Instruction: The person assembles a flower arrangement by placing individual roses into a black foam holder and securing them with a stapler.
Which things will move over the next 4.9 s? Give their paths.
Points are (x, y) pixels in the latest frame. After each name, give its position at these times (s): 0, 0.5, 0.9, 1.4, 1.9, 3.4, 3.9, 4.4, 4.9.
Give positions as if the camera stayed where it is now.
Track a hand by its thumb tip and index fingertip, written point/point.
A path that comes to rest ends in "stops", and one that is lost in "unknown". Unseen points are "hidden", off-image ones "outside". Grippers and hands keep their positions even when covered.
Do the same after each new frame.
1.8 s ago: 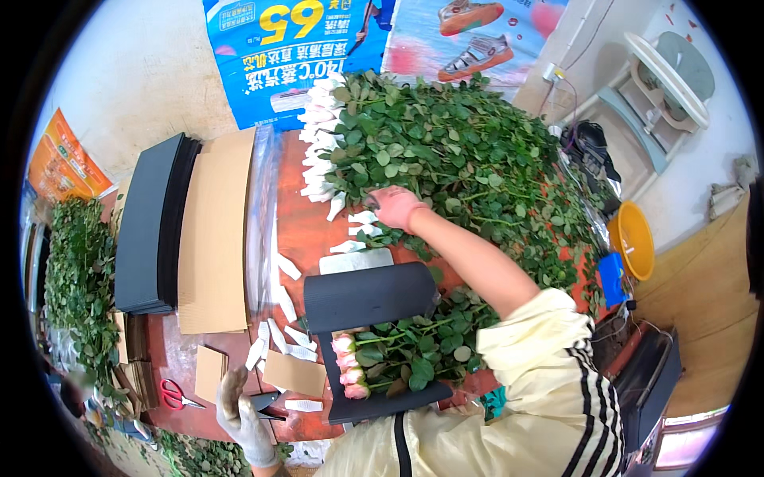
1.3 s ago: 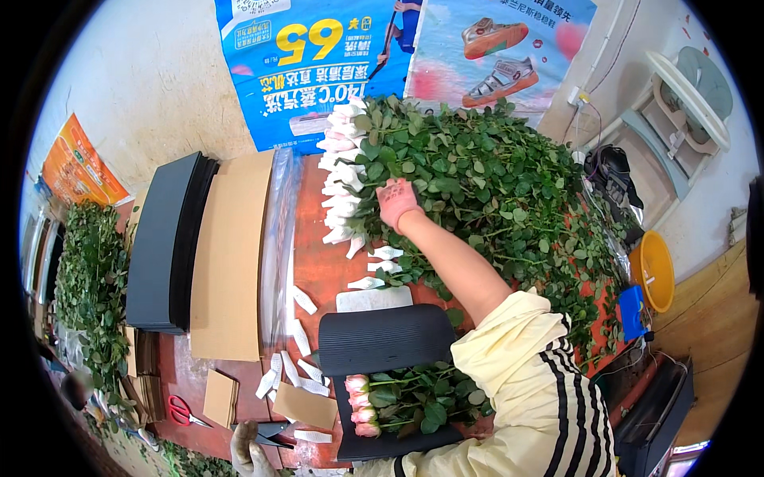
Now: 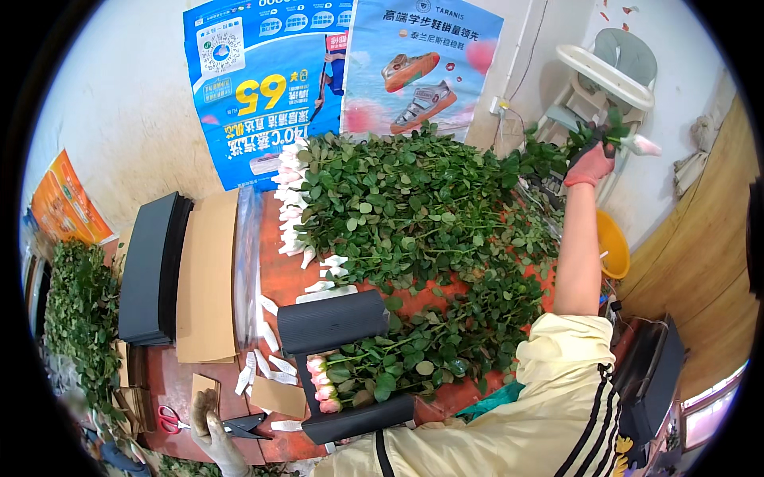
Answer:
long-stemmed pink rose: (571, 148) (514, 101) (601, 168) (554, 150) (643, 113) (379, 316) (385, 305) (616, 173) (392, 342)
left hand: (208, 413)/(199, 393) (224, 403)/(210, 374) (230, 407)/(219, 382) (234, 401)/(227, 377) (232, 408)/(224, 383) (347, 402)/(300, 346) (396, 384)/(390, 353) (306, 383)/(306, 365) (345, 395)/(333, 382)
right hand: (597, 136)/(606, 130) (519, 89)/(526, 74) (634, 156)/(632, 153) (568, 150)/(573, 137) (691, 105)/(690, 92) (381, 345)/(371, 324) (377, 364)/(368, 333) (665, 182)/(711, 130) (359, 357)/(353, 349)

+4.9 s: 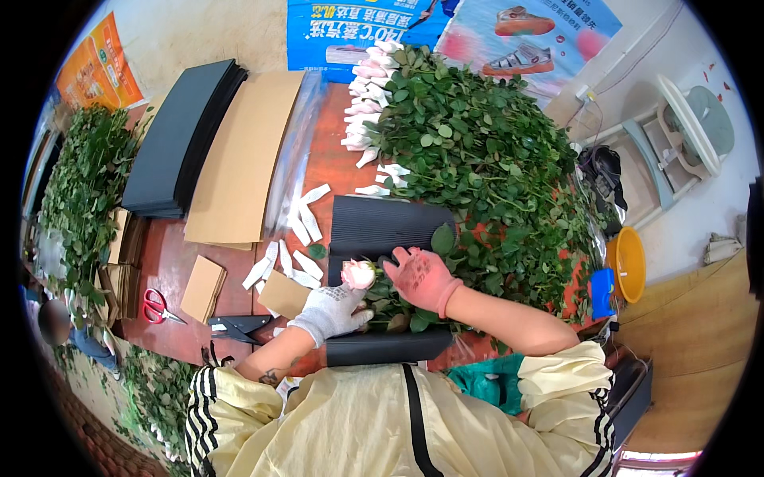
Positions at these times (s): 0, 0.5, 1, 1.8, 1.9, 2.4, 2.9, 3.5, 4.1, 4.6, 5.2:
long-stemmed pink rose: (436, 272) (392, 271) (397, 271) (401, 271) (406, 261) (391, 267) (393, 267) (392, 271) (393, 272) (373, 268) (382, 275)
left hand: (369, 316)/(357, 298) (365, 321)/(360, 290) (366, 321)/(362, 290) (364, 321)/(358, 298) (366, 319)/(362, 292) (363, 319)/(360, 292) (363, 324)/(363, 294) (362, 325)/(361, 295) (362, 324)/(362, 297) (346, 303)/(355, 292) (344, 303)/(355, 289)
right hand: (397, 278)/(392, 268) (389, 277)/(375, 265) (382, 275)/(369, 264) (395, 281)/(389, 264) (403, 279)/(399, 263) (371, 274)/(371, 267) (377, 273)/(374, 264) (376, 269)/(371, 257) (378, 280)/(369, 273) (400, 292)/(386, 267) (370, 276)/(369, 264)

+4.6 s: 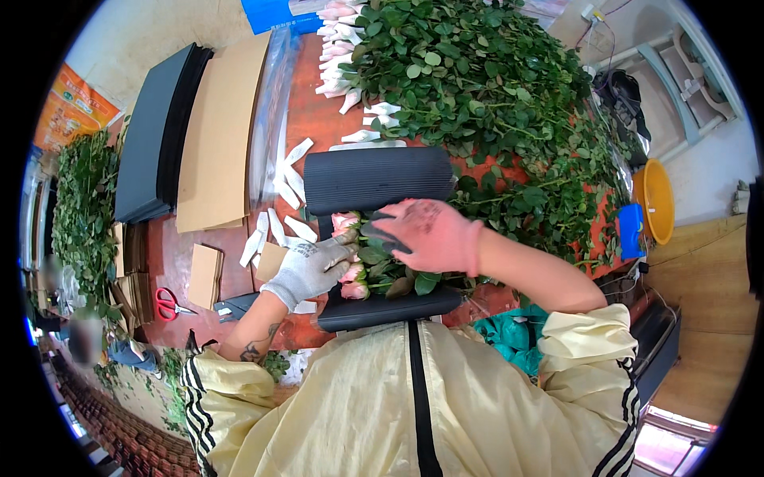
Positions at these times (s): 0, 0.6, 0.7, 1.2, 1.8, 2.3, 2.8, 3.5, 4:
long-stemmed pink rose: (364, 224) (384, 226) (383, 226) (386, 224) (380, 226) (420, 221) (420, 221) hidden hidden
black corrugated wrapping sheet: (377, 181) (377, 181) (377, 181) (377, 181) (377, 181) (377, 181) (380, 181) (389, 288) (395, 251)
left hand: (344, 265)/(354, 251) (343, 265)/(354, 248) (345, 268)/(353, 250) (348, 274)/(352, 254) (334, 261)/(348, 236) (342, 258)/(355, 237) (333, 255)/(352, 237) (336, 265)/(335, 252) (220, 283)/(192, 265)
right hand: (398, 249)/(380, 221) (369, 231)/(367, 218) (370, 229)/(371, 218) (370, 226)/(372, 220) (360, 230)/(360, 221) (474, 219)/(473, 207) (455, 165)/(456, 161) (361, 264)/(340, 227) (389, 234)/(368, 238)

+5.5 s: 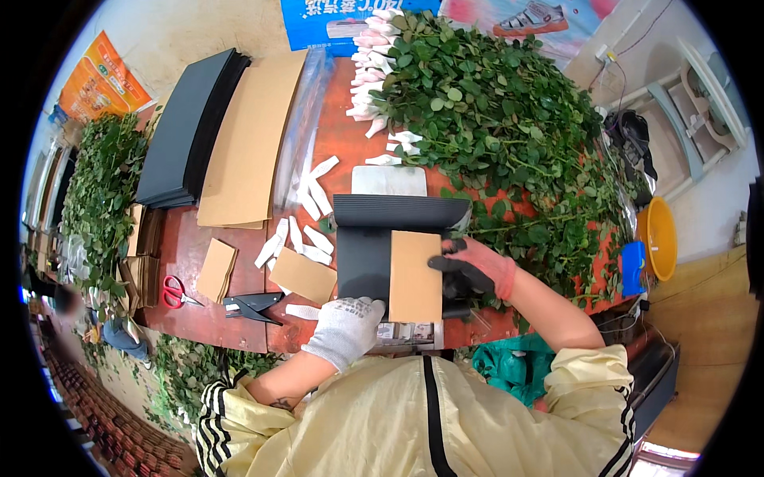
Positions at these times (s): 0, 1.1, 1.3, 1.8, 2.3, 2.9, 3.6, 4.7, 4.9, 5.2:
black corrugated wrapping sheet: (380, 253) (408, 239) (403, 238) (406, 241) (412, 277) (411, 278) (408, 272) (410, 277) (409, 280) (411, 266)
small brown cardboard piece: (415, 277) (376, 261) (374, 262) (376, 265) (374, 271) (374, 289) (374, 283) (374, 287) (373, 288) (372, 278)
left hand: (373, 323)/(374, 311) (370, 322)/(366, 310) (367, 323)/(365, 311) (370, 326)/(364, 312) (373, 333)/(362, 313) (369, 323)/(365, 326) (368, 320)/(366, 324) (370, 324)/(370, 326) (371, 325)/(371, 328) (370, 321)/(369, 322)
right hand: (434, 261)/(420, 260) (390, 264)/(404, 250) (388, 265)/(405, 255) (389, 267)/(405, 260) (392, 210)/(398, 191) (414, 54)/(414, 39) (416, 86)/(414, 65) (422, 45)/(422, 28) (422, 50)/(419, 35) (438, 42)/(435, 27)

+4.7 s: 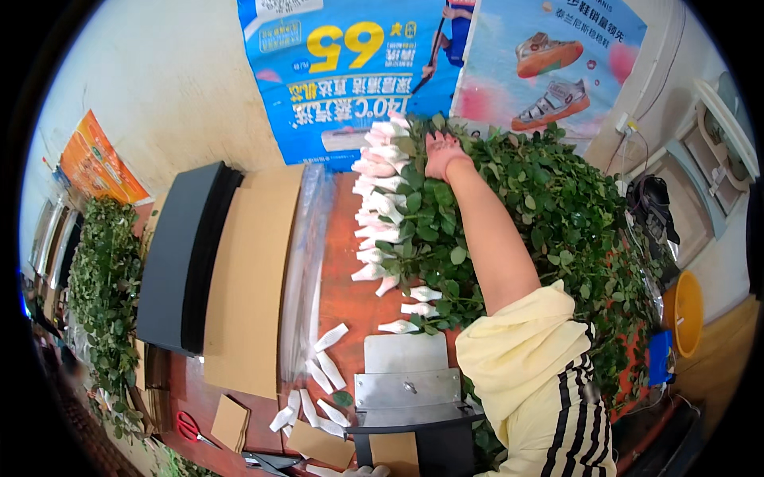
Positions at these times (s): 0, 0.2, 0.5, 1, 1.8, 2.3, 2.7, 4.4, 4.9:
black corrugated wrapping sheet: (430, 450) (430, 452) (430, 444) (424, 431) (429, 431) (425, 431) (424, 428) stops
bunch of roses in white net sleeves: (436, 155) (433, 161) (452, 155) (492, 201) (604, 116) (469, 254) (478, 218) hidden (734, 203)
left hand: outside outside outside outside outside/(393, 476) outside/(391, 474) outside/(389, 475) outside/(294, 466) outside
right hand: (431, 161)/(428, 136) (432, 169)/(426, 146) (449, 158)/(444, 136) (478, 160)/(472, 137) (574, 123)/(566, 101) (467, 260)/(446, 225) (484, 218)/(467, 193) (640, 191)/(643, 173) unknown

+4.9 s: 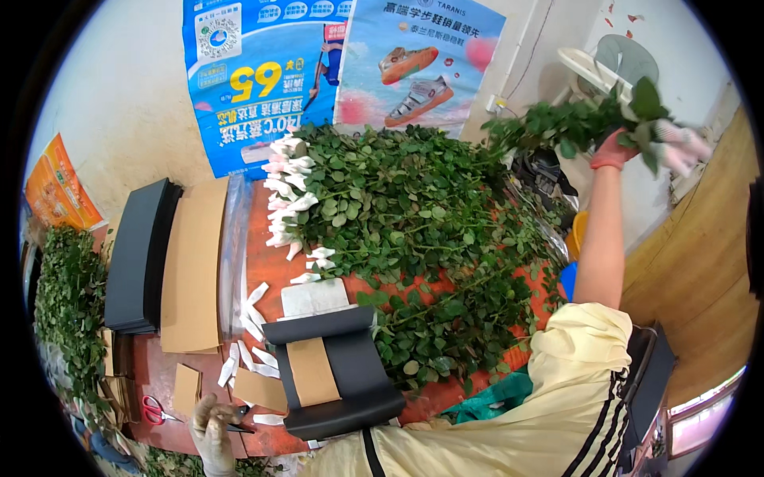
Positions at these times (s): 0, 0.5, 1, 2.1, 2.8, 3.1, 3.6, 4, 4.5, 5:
bunch of roses in white net sleeves: (591, 125) (411, 325) (386, 353) (383, 359) (368, 362) (358, 362) (359, 372) (364, 367) (352, 366) (350, 360)
left hand: (213, 425)/(211, 399) (259, 386)/(264, 374) (297, 411)/(314, 399) (296, 415)/(313, 399) (294, 421)/(307, 403) (291, 417)/(306, 401) (266, 415)/(274, 399) (318, 399)/(318, 381) (311, 395)/(311, 378) (309, 388)/(307, 370)
right hand: (625, 121)/(633, 114) (442, 332)/(405, 306) (389, 363)/(368, 342) (398, 373)/(369, 352) (370, 362)/(353, 340) (361, 354)/(348, 336) (358, 359)/(351, 346) (362, 357)/(356, 346) (362, 345)/(353, 338) (365, 395)/(351, 379)

